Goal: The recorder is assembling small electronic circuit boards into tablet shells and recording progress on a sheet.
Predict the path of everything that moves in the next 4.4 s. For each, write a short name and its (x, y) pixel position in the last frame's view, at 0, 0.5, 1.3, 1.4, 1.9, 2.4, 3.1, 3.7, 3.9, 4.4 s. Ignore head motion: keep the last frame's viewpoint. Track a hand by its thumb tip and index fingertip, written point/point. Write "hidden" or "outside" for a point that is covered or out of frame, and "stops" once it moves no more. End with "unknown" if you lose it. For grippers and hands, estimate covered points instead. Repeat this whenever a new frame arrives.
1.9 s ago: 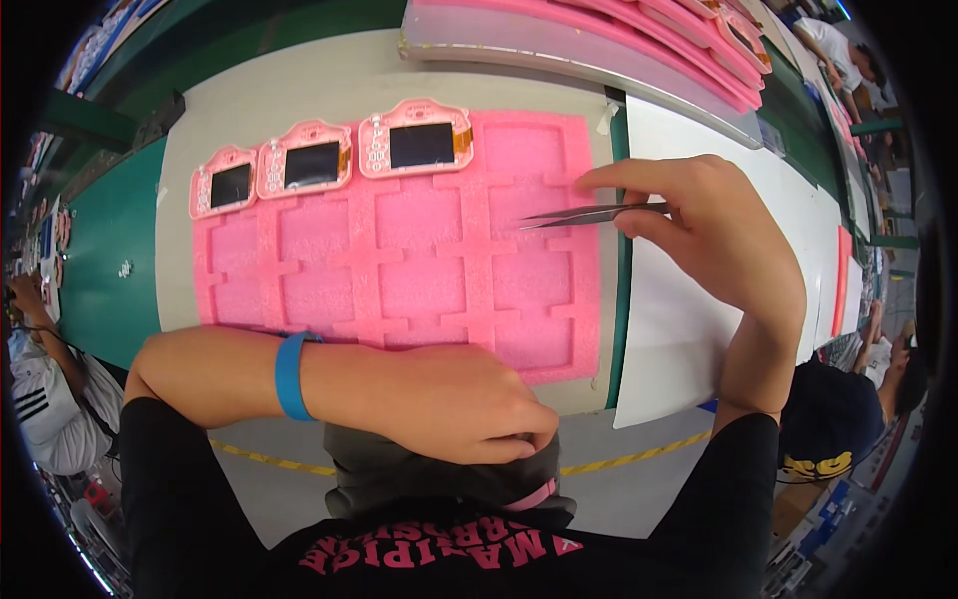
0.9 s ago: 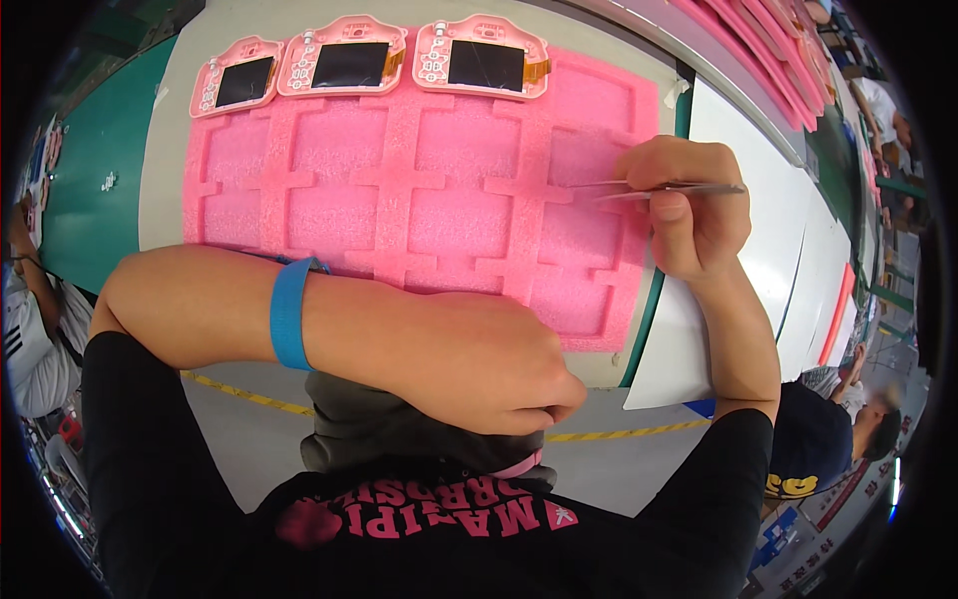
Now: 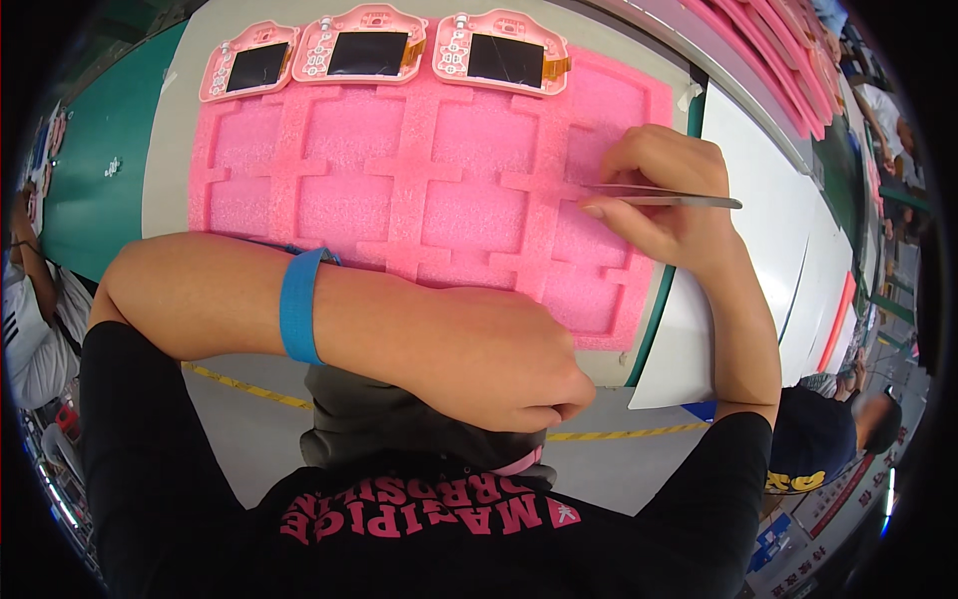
metal tweezers: (659, 196) (666, 169) (709, 167) (702, 163) (697, 153) (690, 183) (727, 135) (717, 130) stops
right hand: (577, 202)/(604, 185) (585, 189)/(602, 191) (647, 196)/(659, 190) (639, 198)/(655, 191) (631, 187)/(652, 180) (625, 202)/(649, 197) (680, 139)/(676, 146) (656, 123)/(660, 120) (657, 119)/(658, 113) (696, 114)/(654, 129)

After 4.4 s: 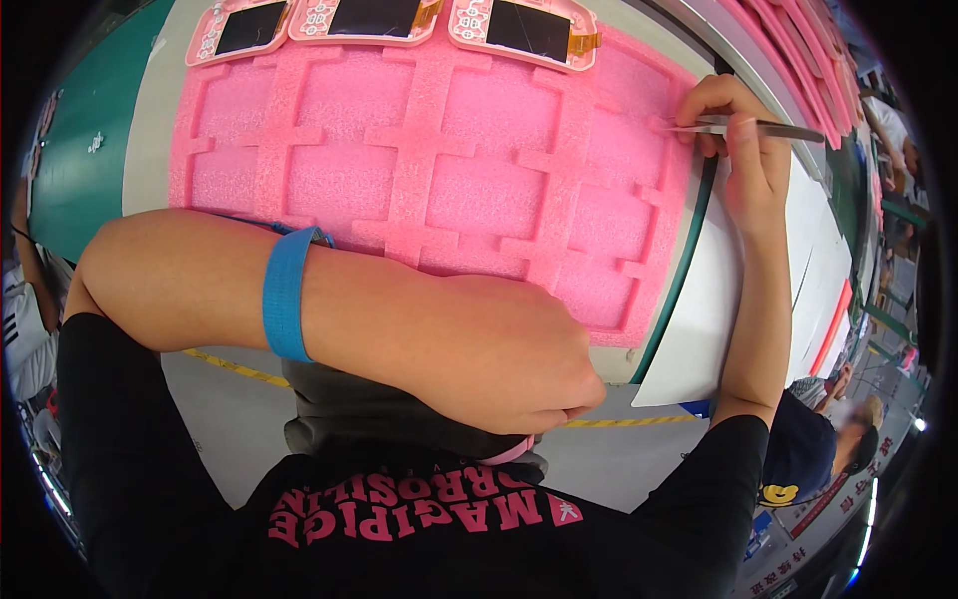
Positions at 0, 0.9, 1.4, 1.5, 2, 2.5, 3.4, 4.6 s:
metal tweezers: (742, 127) (731, 109) (743, 94) (747, 94) (788, 103) (713, 125) (705, 120) (706, 108)
left hand: (553, 402)/(537, 394) (546, 405)/(525, 394) (543, 405)/(526, 397) (546, 408)/(529, 399) (543, 406)/(526, 398) (550, 405)/(533, 398) (546, 404)/(526, 395) (604, 282)/(624, 258)
right hand: (725, 107)/(676, 118) (677, 108)/(661, 108) (721, 85)/(691, 90) (734, 83)/(702, 90) (781, 89)/(746, 82) (705, 114)/(643, 105) (681, 105)/(635, 113) (679, 92)/(646, 98)

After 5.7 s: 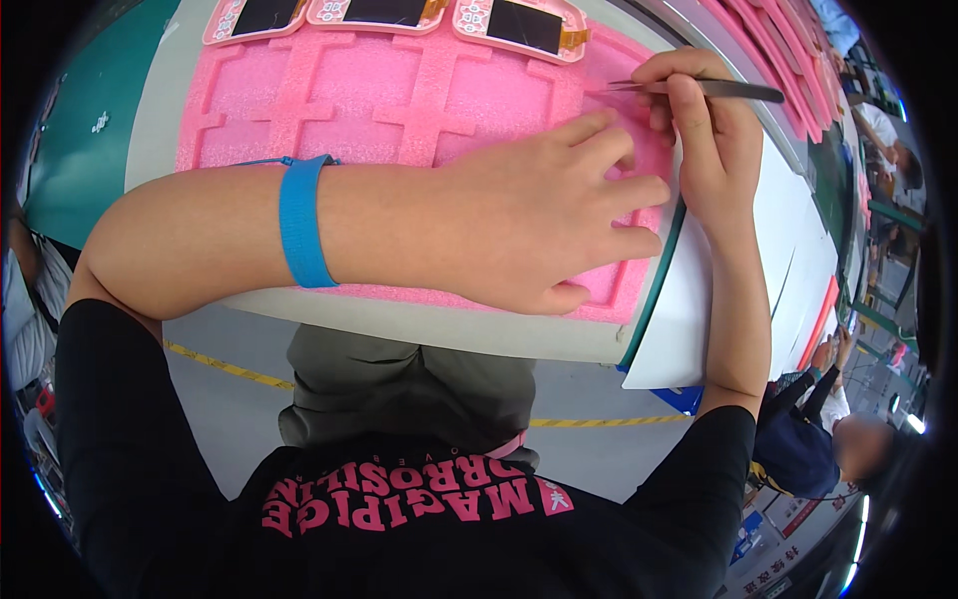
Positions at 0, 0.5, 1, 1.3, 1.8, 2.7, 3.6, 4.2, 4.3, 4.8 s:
metal tweezers: (696, 87) (745, 99) (694, 75) (685, 81) (677, 82) (666, 80) (653, 72) (658, 19) (740, 58) (803, 245)
green circuit board with wires: hidden hidden hidden hidden hidden hidden hidden (836, 334) (836, 334) (794, 268)
left hand: (586, 268)/(627, 239) (597, 221)/(607, 209) (591, 199)/(589, 216) (566, 196)/(553, 213) (570, 187)/(563, 211) (587, 133)/(629, 163) (433, 203)/(390, 199) (415, 242)/(428, 215) (413, 228)/(431, 210) (447, 92)/(498, 65)
right hand: (669, 82)/(635, 96) (755, 83)/(706, 85) (710, 48)/(666, 64) (701, 53)/(658, 66) (697, 54)/(654, 67) (684, 54)/(643, 65) (657, 42)/(627, 65) (669, 66)/(636, 65) (730, 105)/(706, 98) (785, 264)/(783, 274)

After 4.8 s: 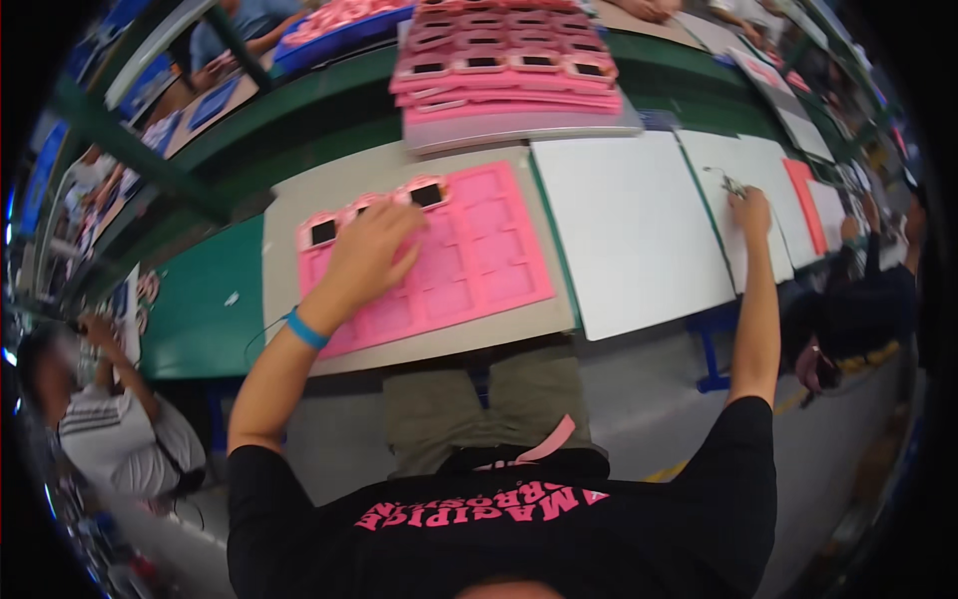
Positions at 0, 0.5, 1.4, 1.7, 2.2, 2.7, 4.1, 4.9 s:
metal tweezers: (660, 169) (753, 208) (630, 313) (594, 328) (527, 355) (526, 357) (486, 357) (483, 335)
pink tablet shell with screen: (425, 195) (420, 206) (430, 184) (422, 180) (465, 298) stops
green circuit board with wires: (735, 187) (735, 211) (599, 318) (520, 268) (487, 340) (454, 292) (457, 277) (453, 300)
left hand: (410, 244)/(421, 223) (421, 211)/(421, 169) (434, 189)/(425, 154) (432, 197)/(425, 156) (493, 354)/(498, 331) (449, 302)/(450, 316) (462, 304)/(463, 286) (454, 318)/(461, 316)
right hand: (730, 191)/(739, 200) (738, 213)/(740, 216) (588, 317)/(582, 304) (549, 266)/(543, 266) (497, 357)/(491, 344) (521, 362)/(499, 357) (484, 342)/(472, 368) (489, 353)/(483, 366)

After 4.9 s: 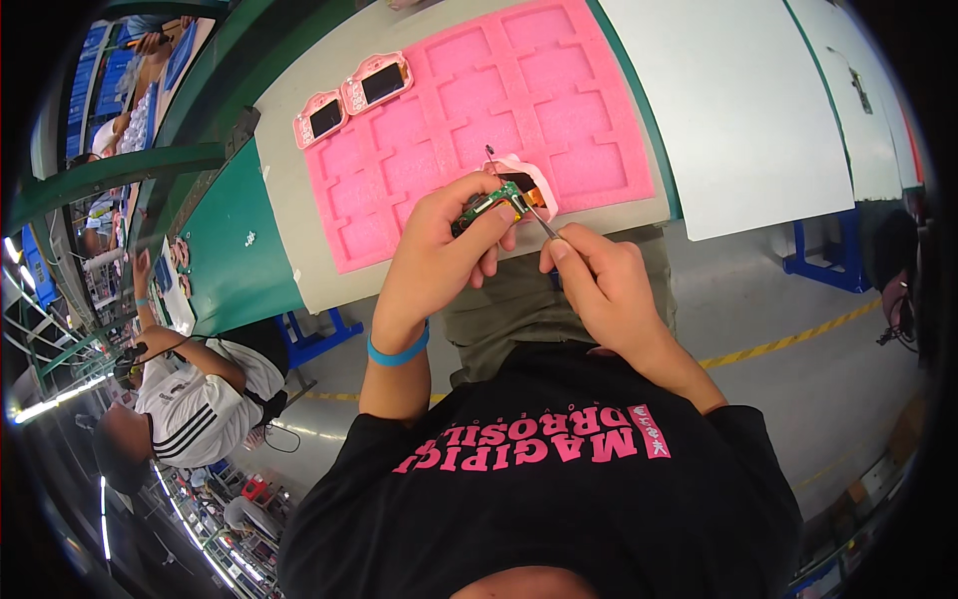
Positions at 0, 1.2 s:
right hand: (558, 255)/(551, 272) (581, 249)/(576, 261)

